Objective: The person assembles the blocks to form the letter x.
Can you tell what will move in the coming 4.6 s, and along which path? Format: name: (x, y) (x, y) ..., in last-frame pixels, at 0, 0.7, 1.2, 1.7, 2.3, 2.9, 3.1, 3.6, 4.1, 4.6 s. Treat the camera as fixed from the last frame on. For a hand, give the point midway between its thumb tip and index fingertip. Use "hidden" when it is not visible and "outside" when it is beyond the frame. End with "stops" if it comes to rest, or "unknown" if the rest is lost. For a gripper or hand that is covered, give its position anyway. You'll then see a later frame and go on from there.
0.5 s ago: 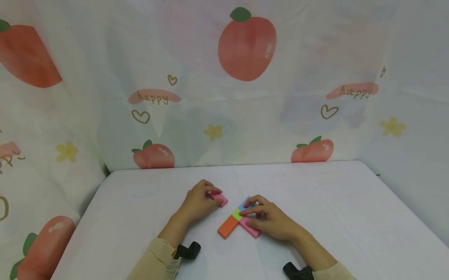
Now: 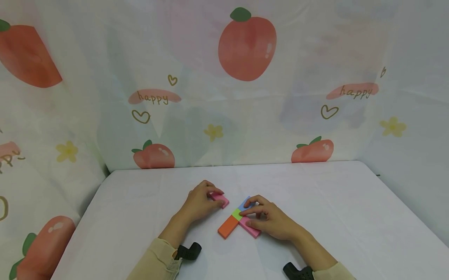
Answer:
left hand: (232, 198) (233, 199) (235, 201) (236, 202) (238, 203) stops

